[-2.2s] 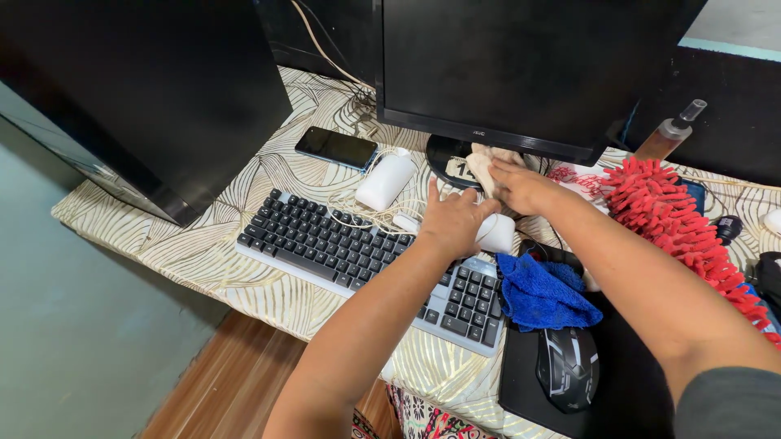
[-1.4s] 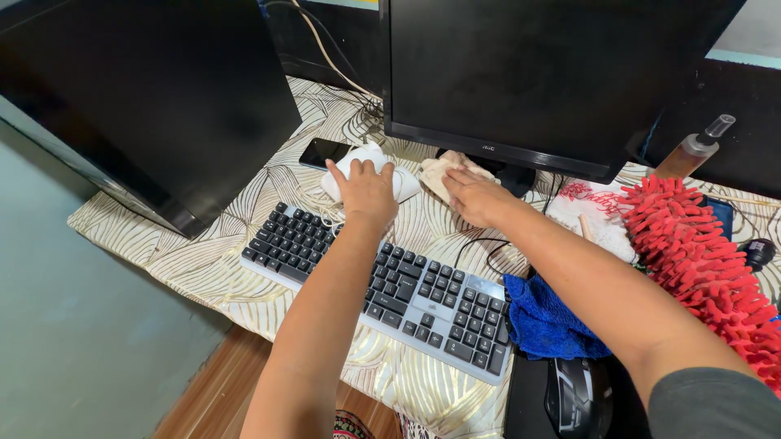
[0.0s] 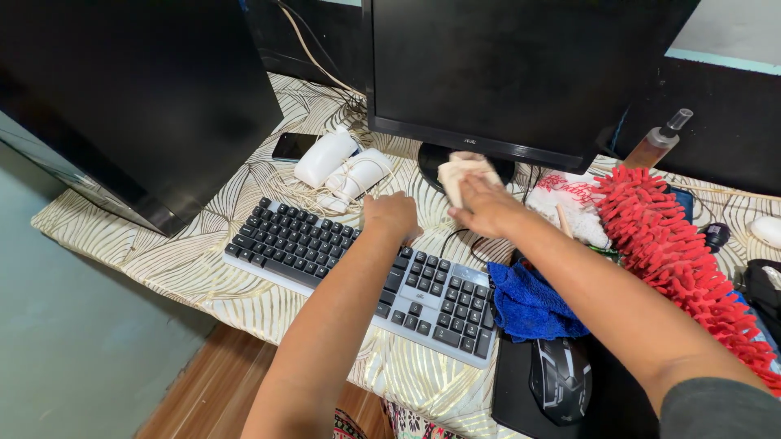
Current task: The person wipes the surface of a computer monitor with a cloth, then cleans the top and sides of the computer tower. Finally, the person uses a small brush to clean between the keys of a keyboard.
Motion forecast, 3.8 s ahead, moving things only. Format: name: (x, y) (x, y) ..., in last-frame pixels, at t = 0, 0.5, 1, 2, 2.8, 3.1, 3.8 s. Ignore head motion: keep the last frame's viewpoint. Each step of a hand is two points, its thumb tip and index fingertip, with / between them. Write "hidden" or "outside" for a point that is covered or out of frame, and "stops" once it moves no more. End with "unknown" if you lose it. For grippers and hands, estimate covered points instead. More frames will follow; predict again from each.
beige cloth: (461, 177) (418, 156) (417, 154) (488, 172) (437, 174) (455, 182) (437, 219)
left hand: (416, 237)/(405, 220) (414, 238)/(408, 208) (409, 238)/(408, 204) (407, 236)/(407, 201) (406, 239)/(406, 205) (401, 237)/(399, 215) (361, 250)/(360, 229)
right hand: (451, 209)/(466, 178) (407, 170)/(426, 143) (399, 158)/(427, 139) (464, 185)/(500, 155) (435, 204)/(431, 183) (466, 199)/(462, 189) (454, 219)/(449, 213)

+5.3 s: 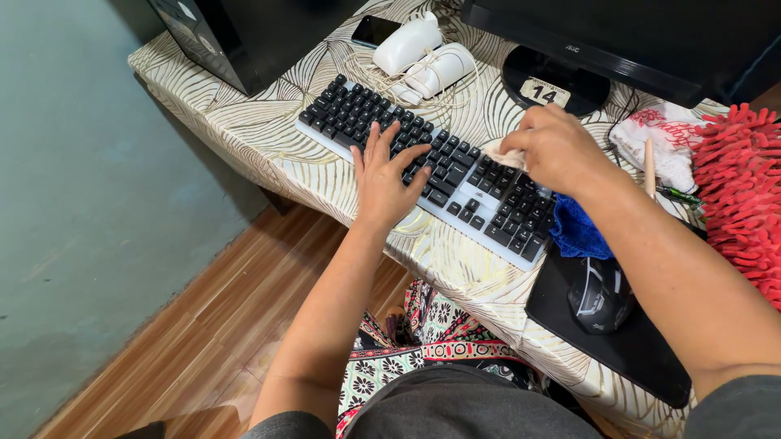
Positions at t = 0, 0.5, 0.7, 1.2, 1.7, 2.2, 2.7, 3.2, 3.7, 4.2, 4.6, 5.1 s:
beige cloth: (505, 152) (629, 168) (644, 189) (635, 158) (521, 171) (512, 154) (515, 157) (535, 140) (529, 163) (510, 172) (543, 142) (539, 146)
small wooden-handled brush: (649, 168) (649, 168) (649, 168) (629, 103) (483, 147) (483, 129) (482, 134) (512, 114) (491, 140) (475, 152) (465, 149) (470, 164)
left hand: (428, 172)/(428, 150) (529, 156)/(537, 138) (549, 152)/(558, 137) (489, 137)/(497, 124) (418, 159)/(423, 144) (425, 166)/(429, 155) (421, 165)/(426, 154) (421, 166)/(426, 156) (420, 166)/(425, 155) (450, 170)/(450, 147) (472, 163)/(469, 151) (475, 173)/(477, 160)
right hand: (528, 157)/(502, 152) (633, 139)/(628, 128) (623, 158)/(657, 159) (612, 124)/(619, 116) (497, 139)/(488, 137) (495, 124)/(487, 118) (495, 119)/(488, 115) (521, 108)/(515, 102) (510, 130)/(501, 127) (483, 140)/(477, 137) (538, 105)/(537, 96) (545, 139)/(543, 119)

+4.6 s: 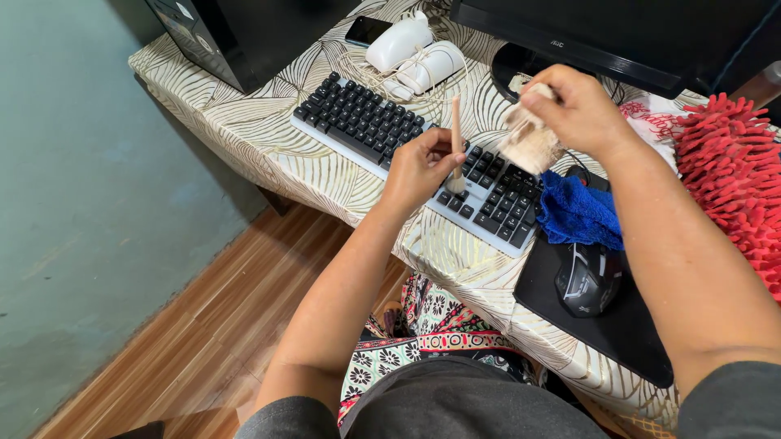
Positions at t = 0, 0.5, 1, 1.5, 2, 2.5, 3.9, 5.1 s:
beige cloth: (531, 138) (528, 142) (527, 150) (501, 166) (495, 189) (521, 158) (514, 124) (501, 121)
small wooden-handled brush: (456, 144) (461, 158) (460, 163) (466, 192) (407, 163) (462, 177) (487, 122) (489, 111)
left hand: (463, 158)/(461, 147) (467, 168)/(468, 155) (476, 173)/(472, 162) (470, 201)/(462, 190) (422, 169)/(412, 162) (471, 185)/(466, 176) (492, 141)/(491, 131) (399, 159)/(395, 132)
right hand: (525, 102)/(524, 94) (533, 136)/(531, 116) (527, 142)/(523, 124) (522, 166)/(502, 161) (513, 191)/(491, 189) (527, 157)/(517, 141) (512, 117)/(501, 105) (495, 108)/(495, 103)

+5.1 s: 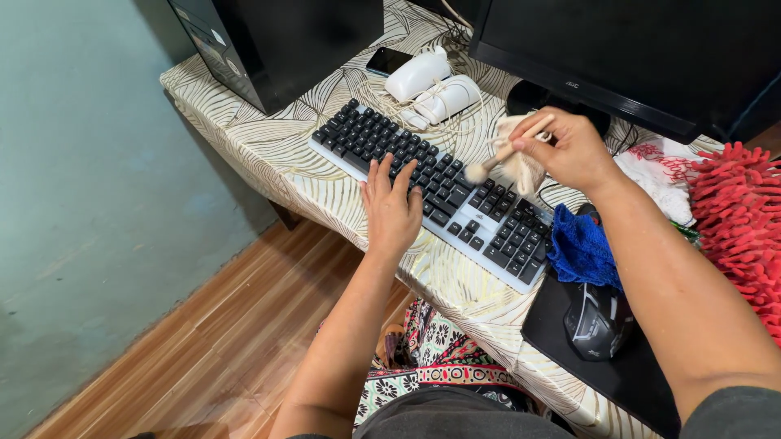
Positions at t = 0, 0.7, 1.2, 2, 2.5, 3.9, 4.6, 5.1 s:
beige cloth: (521, 159) (518, 156) (505, 171) (497, 172) (505, 188) (507, 186) (517, 212) (538, 186)
small wooden-handled brush: (509, 149) (514, 147) (504, 160) (493, 164) (498, 182) (504, 178) (513, 202) (541, 175)
right hand: (516, 146)/(515, 141) (513, 148)/(511, 147) (500, 168)/(498, 168) (498, 159)/(493, 157) (506, 171)/(503, 170) (513, 172)/(510, 169) (524, 192)/(521, 190) (550, 169)/(549, 164)

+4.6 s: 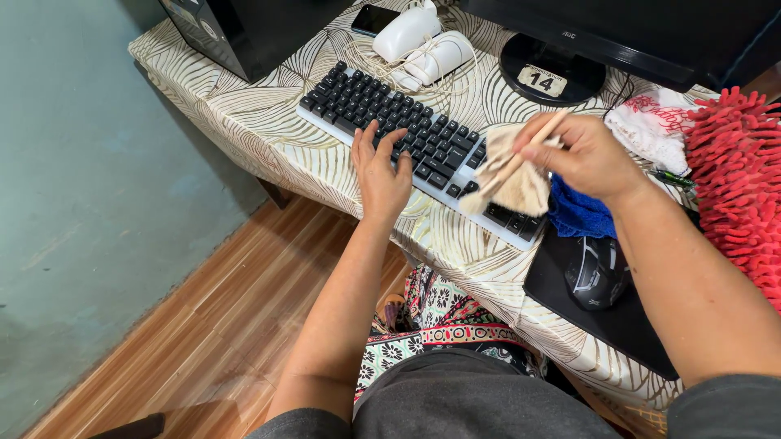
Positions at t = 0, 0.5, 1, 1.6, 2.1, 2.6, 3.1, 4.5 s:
beige cloth: (516, 174) (542, 145) (565, 122) (561, 114) (577, 110) (588, 98) (574, 127) (580, 117)
small wooden-handled brush: (512, 163) (541, 135) (560, 121) (544, 118) (553, 118) (555, 119) (544, 138) (557, 128)
black and silver keyboard: (423, 151) (423, 151) (427, 153) (427, 131) stops
left hand: (405, 155)/(404, 134) (422, 158)/(409, 132) (451, 218)/(441, 148) (438, 183)/(417, 125) (457, 188)/(438, 132) (464, 189)/(447, 145) stops
right hand: (524, 152)/(520, 150) (550, 128)/(549, 123) (569, 112)/(570, 109) (558, 104)/(558, 100) (561, 113)/(560, 110) (560, 114)/(559, 111) (551, 133)/(548, 132) (564, 124)/(567, 119)

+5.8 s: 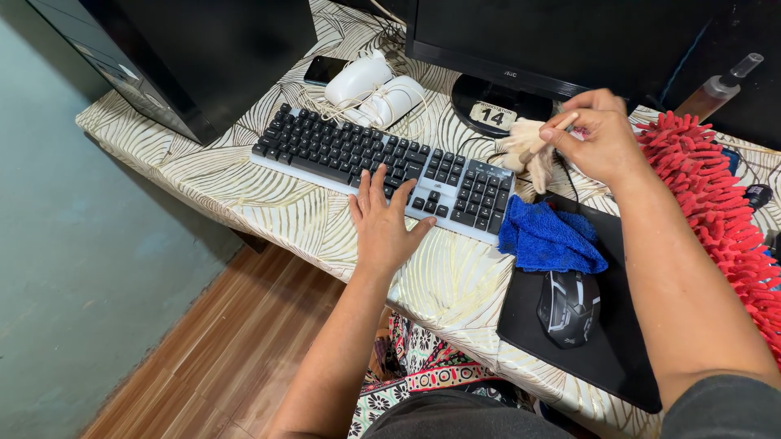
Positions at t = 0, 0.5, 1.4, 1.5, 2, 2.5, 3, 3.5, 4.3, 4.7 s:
small wooden-handled brush: (542, 140) (536, 157) (532, 154) (530, 157) (545, 174) (524, 203) (506, 205) (483, 194) (509, 133) (477, 169)
left hand: (435, 222)/(413, 183) (434, 221)/(413, 183) (433, 222)/(413, 183) (434, 223)/(416, 183) (434, 225)/(416, 182) (432, 224)/(414, 182) (421, 215)/(412, 182) (418, 211)/(413, 181) (424, 215)/(413, 180) (424, 214)/(413, 180)
right hand: (547, 133)/(551, 125) (547, 139)/(544, 141) (538, 139)/(539, 142) (536, 144)/(537, 146) (549, 162)/(550, 164) (530, 187)/(525, 189) (508, 195)/(506, 197) (495, 186)/(490, 186) (517, 120)/(516, 122) (481, 153)/(478, 156)

